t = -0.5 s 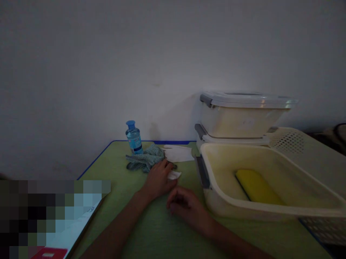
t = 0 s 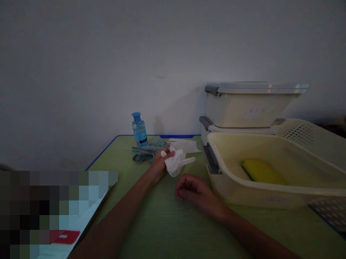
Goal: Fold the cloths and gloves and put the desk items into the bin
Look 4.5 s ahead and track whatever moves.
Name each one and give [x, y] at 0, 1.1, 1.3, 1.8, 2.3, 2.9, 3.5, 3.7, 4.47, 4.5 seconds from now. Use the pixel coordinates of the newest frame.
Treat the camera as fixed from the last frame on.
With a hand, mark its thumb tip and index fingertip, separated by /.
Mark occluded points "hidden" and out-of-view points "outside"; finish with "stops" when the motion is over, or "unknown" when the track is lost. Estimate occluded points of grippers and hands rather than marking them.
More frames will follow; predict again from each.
white cotton glove: [175, 162] [180, 161] [179, 170] [173, 178] [174, 192] [173, 190] [177, 191] [174, 190] stops
white cotton glove: [184, 146] [184, 146] [184, 146] [184, 146] [184, 146] [184, 146] [182, 146] [182, 145] [167, 140] [161, 145]
green striped cloth: [148, 151] [148, 151] [148, 151] [148, 151] [159, 154] [145, 153] [136, 153] stops
right hand: [179, 192]/[179, 191] [186, 182]/[179, 165] [187, 181]/[183, 159] [189, 193]/[173, 182] [178, 207]/[176, 207] [179, 207]/[176, 207] [178, 207]/[176, 206] stops

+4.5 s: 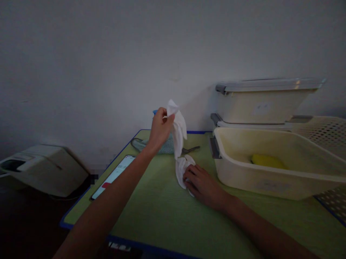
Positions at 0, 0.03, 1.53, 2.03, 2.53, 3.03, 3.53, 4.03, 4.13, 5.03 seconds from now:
white cotton glove: [183, 170] [183, 170] [183, 170] [184, 178] [186, 179] [179, 174] [175, 175] [186, 150] [183, 162] [180, 178]
white cotton glove: [178, 127] [174, 131] [164, 152] [159, 156] stops
left hand: [172, 114]/[170, 115] [171, 119]/[171, 120] [173, 161]/[172, 152] [167, 162]/[178, 150] [179, 166]/[183, 164] [178, 153]/[177, 155] [176, 155]/[175, 157] [176, 154]/[176, 155] [177, 162]/[177, 163] [183, 165]/[189, 165]
right hand: [186, 182]/[184, 181] [186, 182]/[184, 181] [187, 184]/[184, 185] [193, 177]/[187, 172] [193, 179]/[187, 174] [193, 164]/[194, 167] [192, 169]/[192, 170] [198, 168]/[191, 165] [197, 172]/[189, 169] [183, 202]/[176, 203]

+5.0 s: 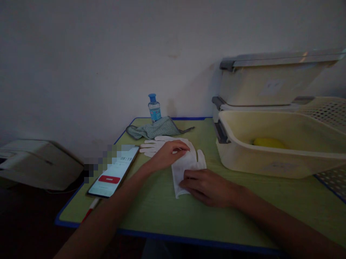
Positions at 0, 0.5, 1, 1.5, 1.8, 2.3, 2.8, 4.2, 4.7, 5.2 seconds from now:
white cotton glove: [158, 145] [158, 145] [158, 145] [158, 145] [158, 145] [162, 142] [162, 141] [181, 152] [182, 154] [180, 150]
left hand: [187, 152]/[192, 152] [198, 168]/[204, 155] [189, 155]/[194, 144] [169, 144]/[174, 141] [172, 148]/[174, 146] [170, 155]/[175, 147] [170, 150]/[176, 145] [176, 134]/[185, 142] [176, 143]/[187, 143] [171, 135]/[177, 138]
right hand: [188, 189]/[181, 190] [184, 199]/[176, 192] [186, 219]/[171, 188] [185, 210]/[173, 188] [188, 183]/[185, 183] [190, 176]/[185, 175] [188, 178]/[182, 167] [195, 160]/[198, 156] [196, 157]/[203, 144] [197, 160]/[193, 151]

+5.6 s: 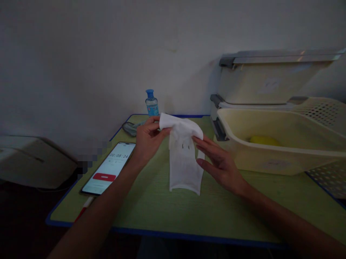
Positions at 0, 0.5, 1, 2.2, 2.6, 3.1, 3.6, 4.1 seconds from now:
white cotton glove: [182, 131] [183, 165] [184, 161] [166, 153] [166, 154] [172, 157] stops
left hand: [171, 129]/[173, 125] [169, 157]/[182, 159] [172, 152]/[184, 156] [191, 165]/[188, 161] [189, 166]/[191, 168] [191, 157]/[192, 161] [196, 173]/[199, 176] [198, 172]/[195, 164]
right hand: [198, 158]/[191, 140] [203, 160]/[192, 160] [195, 163]/[190, 159] [204, 158]/[195, 161] [203, 159]/[197, 163] [206, 162]/[201, 160] [207, 160]/[202, 160] [198, 166]/[195, 163]

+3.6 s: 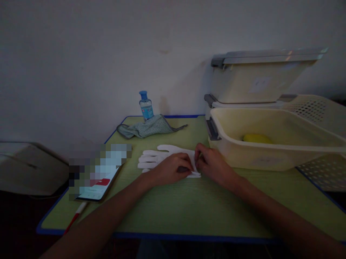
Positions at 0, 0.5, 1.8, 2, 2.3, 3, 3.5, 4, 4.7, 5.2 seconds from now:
white cotton glove: [167, 155] [167, 157] [177, 159] [179, 159] [180, 161] [178, 161] stops
left hand: [191, 173]/[194, 175] [192, 171]/[189, 164] [186, 168]/[180, 145] [190, 169]/[183, 145] [190, 169]/[184, 146] [166, 150]/[167, 153] [163, 177]/[165, 173] [164, 170]/[167, 173] [162, 176]/[159, 176] [153, 164]/[156, 166]
right hand: [201, 160]/[196, 159] [192, 166]/[190, 163] [195, 158]/[187, 147] [193, 160]/[179, 145] [183, 159]/[179, 147] [187, 163]/[183, 150] stops

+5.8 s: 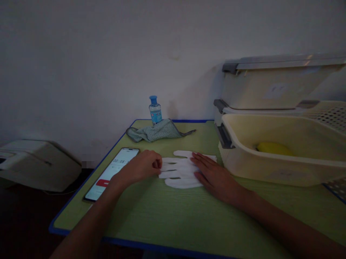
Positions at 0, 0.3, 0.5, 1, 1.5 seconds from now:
left hand: [158, 170]/[159, 170] [159, 167]/[158, 168] [160, 162]/[160, 164] stops

